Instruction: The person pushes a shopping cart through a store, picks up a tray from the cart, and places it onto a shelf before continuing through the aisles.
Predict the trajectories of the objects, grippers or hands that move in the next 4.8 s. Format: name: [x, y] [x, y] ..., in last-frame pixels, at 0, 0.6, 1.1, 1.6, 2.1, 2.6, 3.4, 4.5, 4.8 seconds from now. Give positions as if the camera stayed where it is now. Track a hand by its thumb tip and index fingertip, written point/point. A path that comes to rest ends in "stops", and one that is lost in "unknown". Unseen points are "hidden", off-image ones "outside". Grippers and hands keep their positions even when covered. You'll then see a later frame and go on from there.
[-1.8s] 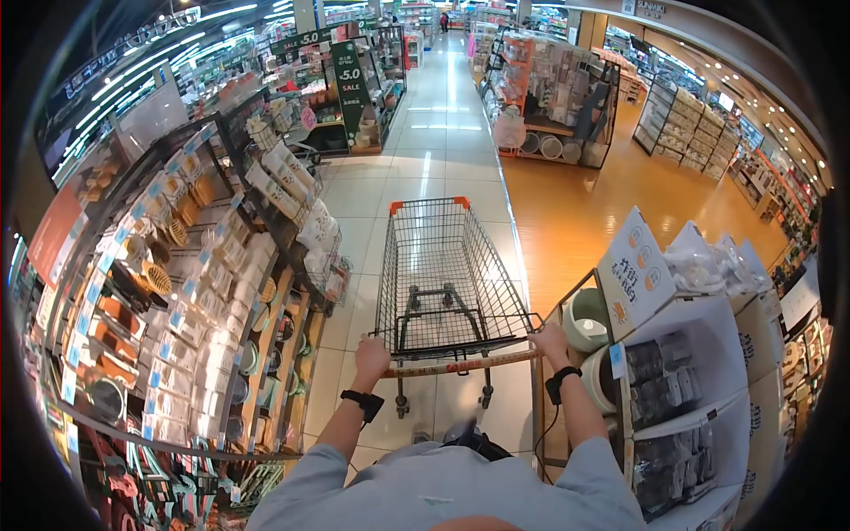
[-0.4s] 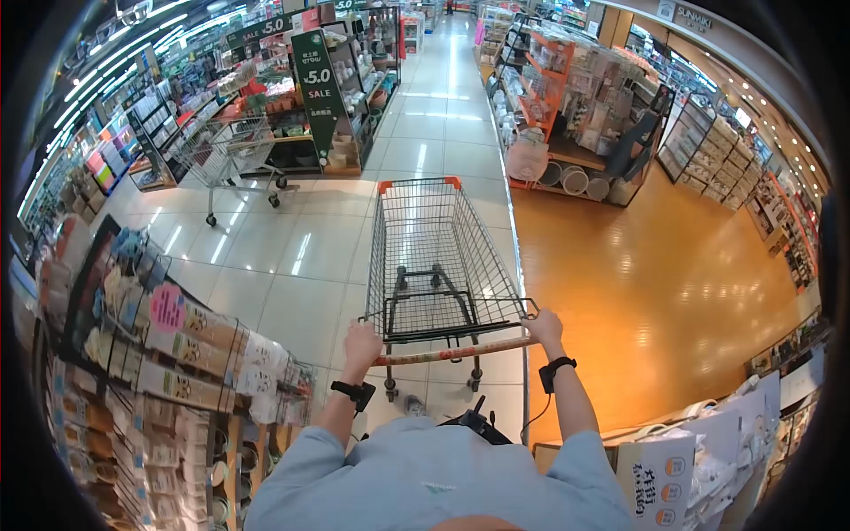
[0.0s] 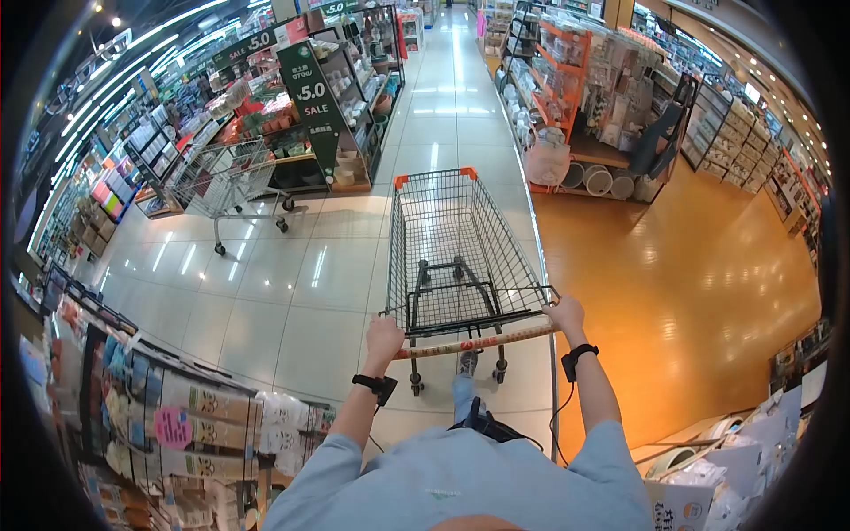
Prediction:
black wire shopping cart with orange corners: [450, 265] [451, 167] [447, 127] [445, 101] [446, 79] [447, 68] [444, 52] [450, 37] [450, 34]
left hand: [398, 330]/[391, 325] [406, 211]/[402, 211] [411, 158]/[406, 158] [413, 124]/[409, 125] [416, 98]/[412, 98] [418, 81]/[415, 81] [427, 62]/[424, 63] [437, 46]/[434, 46] [437, 42]/[435, 42]
right hand: [545, 308]/[560, 307] [523, 196]/[534, 198] [506, 149]/[518, 152] [494, 118]/[505, 120] [485, 92]/[494, 94] [479, 77]/[486, 79] [477, 61]/[483, 62] [476, 44]/[480, 45] [475, 40]/[479, 42]

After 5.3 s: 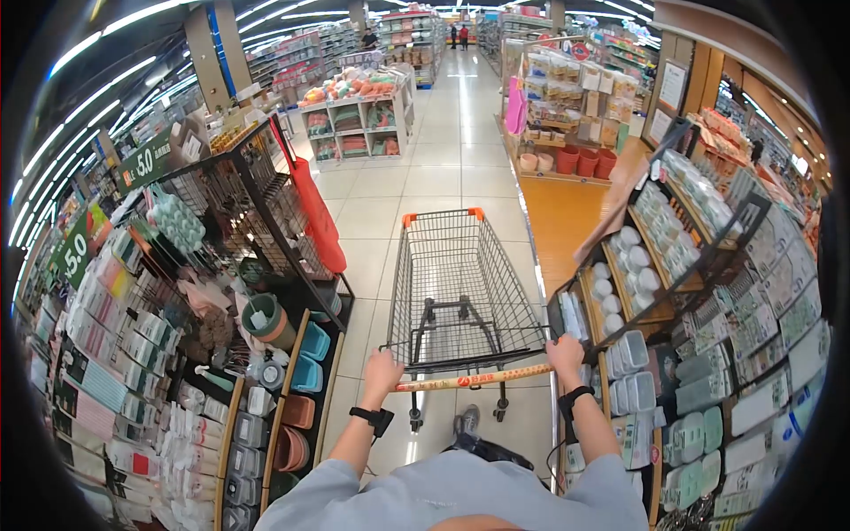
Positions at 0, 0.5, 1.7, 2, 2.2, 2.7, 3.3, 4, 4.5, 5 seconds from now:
black wire shopping cart with orange corners: [453, 301] [452, 220] [444, 128] [444, 115] [445, 110] [445, 95] [446, 84] [445, 75] [446, 70] [446, 67]
left hand: [400, 363]/[390, 359] [410, 270]/[402, 269] [422, 153]/[416, 154] [423, 137]/[418, 138] [424, 128]/[420, 128] [427, 110]/[423, 111] [430, 97]/[426, 98] [431, 85]/[428, 85] [431, 78]/[429, 78] [433, 73]/[430, 74]
right hand: [553, 341]/[561, 344] [533, 248]/[541, 254] [495, 143]/[501, 146] [488, 127]/[494, 129] [486, 120]/[491, 123] [481, 103]/[484, 105] [475, 89]/[478, 90] [470, 79]/[473, 81] [467, 73]/[469, 75] [465, 71]/[467, 72]

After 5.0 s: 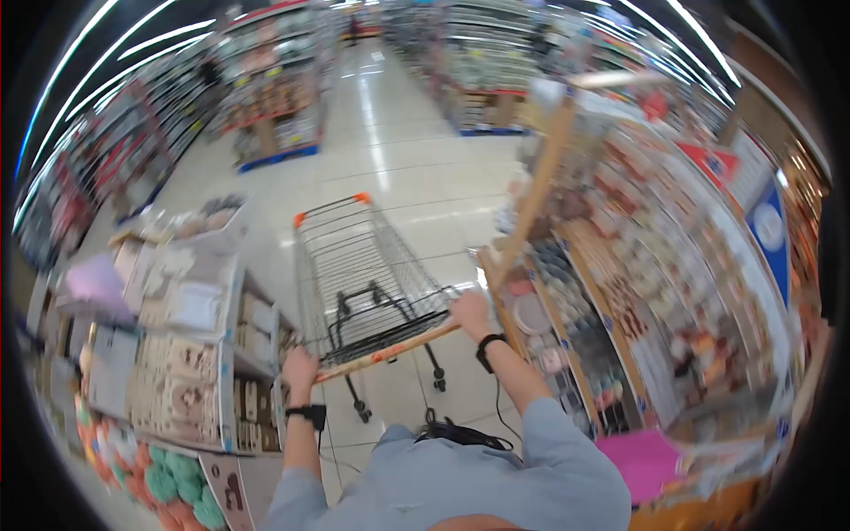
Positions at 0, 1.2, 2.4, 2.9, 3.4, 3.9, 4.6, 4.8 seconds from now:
black wire shopping cart with orange corners: [361, 291] [314, 159] [268, 138] [246, 132] [221, 132] [195, 137] [172, 147] [167, 149]
left hand: [315, 356]/[305, 356] [299, 190]/[295, 192] [272, 151]/[269, 154] [253, 142]/[251, 145] [229, 145]/[228, 145] [201, 147]/[200, 148] [173, 157]/[172, 158] [167, 158]/[166, 159]
right hand: [453, 302]/[462, 302] [381, 154]/[388, 156] [316, 117]/[320, 117] [286, 113]/[289, 112] [257, 112]/[259, 111] [226, 119]/[229, 118] [197, 130]/[199, 129] [189, 133]/[192, 132]

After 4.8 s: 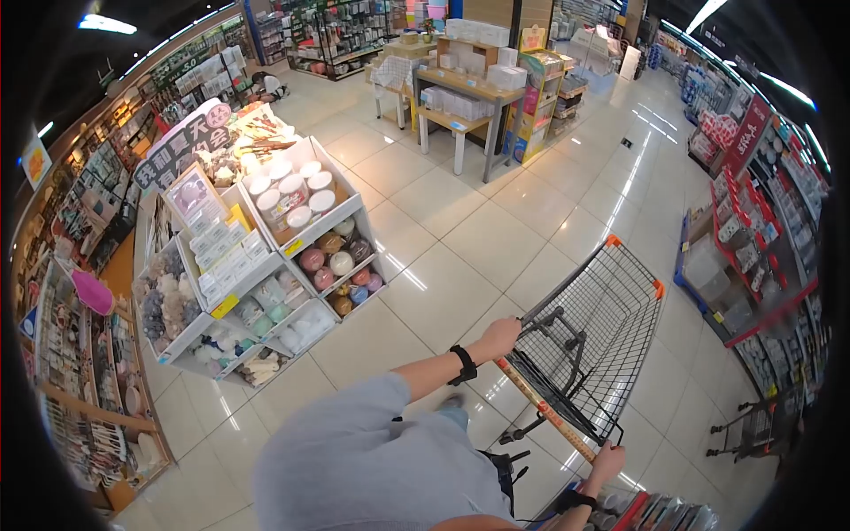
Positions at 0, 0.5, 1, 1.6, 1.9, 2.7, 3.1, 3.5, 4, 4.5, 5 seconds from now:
black wire shopping cart with orange corners: [582, 345] [623, 293] [669, 285] [685, 294] [690, 293] [691, 296] [689, 291] [685, 277] [683, 282] [690, 279] [693, 266]
left hand: [511, 336]/[513, 332] [570, 292]/[571, 287] [608, 265]/[607, 263] [625, 255]/[625, 249] [634, 254]/[633, 247] [631, 264]/[633, 253] [630, 269]/[628, 253] [635, 267]/[626, 253] [633, 268]/[626, 254] [640, 268]/[631, 254] [647, 267]/[635, 255]
right hand: [610, 444]/[612, 452] [652, 391]/[656, 396] [672, 369]/[675, 373] [686, 358]/[684, 367] [690, 357]/[688, 365] [690, 358]/[690, 365] [688, 357]/[688, 364] [690, 353]/[690, 361] [695, 350]/[694, 355] [703, 340]/[702, 345] [709, 321]/[709, 327]

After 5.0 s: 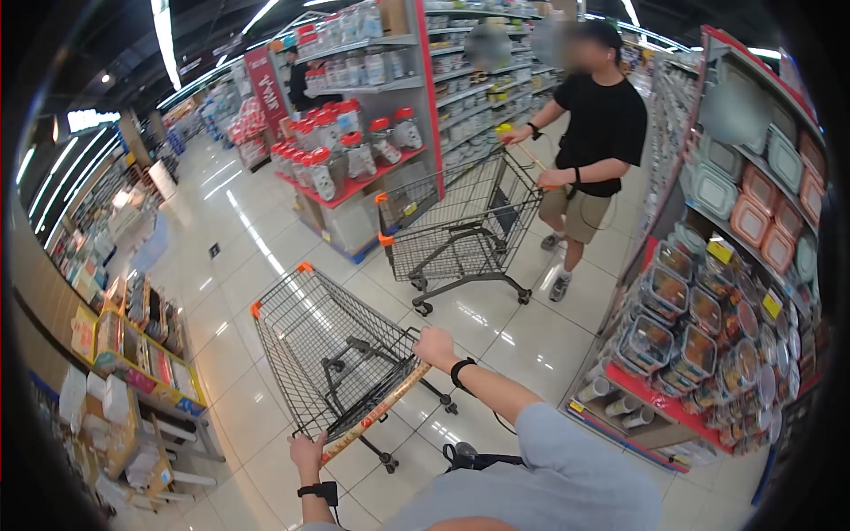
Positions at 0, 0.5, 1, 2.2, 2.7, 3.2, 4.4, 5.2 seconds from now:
black wire shopping cart with orange corners: [335, 358] [313, 351] [260, 354] [191, 326] [178, 321] [169, 315] [176, 303] [183, 284]
left hand: [325, 435]/[308, 445] [314, 425]/[300, 438] [263, 418]/[249, 422] [189, 399]/[183, 397] [173, 387]/[169, 384] [165, 379]/[160, 376] [164, 367]/[161, 361] [168, 343]/[166, 341]
right hand: [418, 344]/[425, 342] [389, 327]/[396, 324] [343, 324]/[351, 321] [238, 304]/[241, 301] [220, 300]/[225, 297] [209, 297]/[213, 296] [219, 296]/[223, 295] [223, 278]/[227, 277]

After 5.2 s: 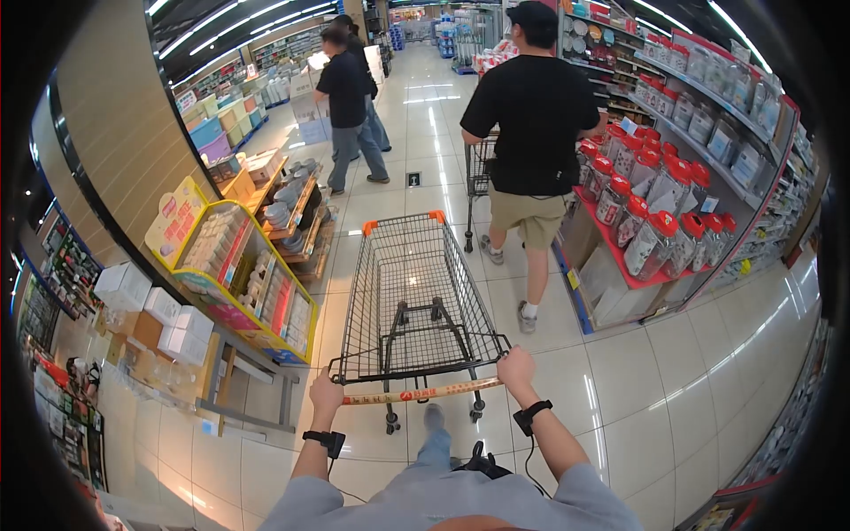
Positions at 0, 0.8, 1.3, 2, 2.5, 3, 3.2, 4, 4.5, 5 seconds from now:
black wire shopping cart with orange corners: [416, 307] [425, 212] [430, 169] [428, 127] [429, 109] [431, 99] [430, 93] [416, 81] [412, 72] [408, 68]
left hand: [333, 384]/[328, 372] [367, 277]/[359, 265] [382, 212]/[374, 211] [396, 153]/[390, 153] [402, 131]/[395, 130] [397, 117]/[395, 116] [399, 108]/[397, 109] [401, 87]/[399, 86] [399, 78]/[398, 79] [397, 72]/[396, 73]
right hand: [506, 358]/[511, 357] [506, 251]/[509, 251] [492, 195]/[497, 197] [477, 142]/[481, 144] [469, 118]/[472, 120] [462, 101]/[464, 101] [459, 97]/[461, 96] [448, 80]/[450, 81] [440, 74]/[442, 75] [436, 68]/[437, 70]

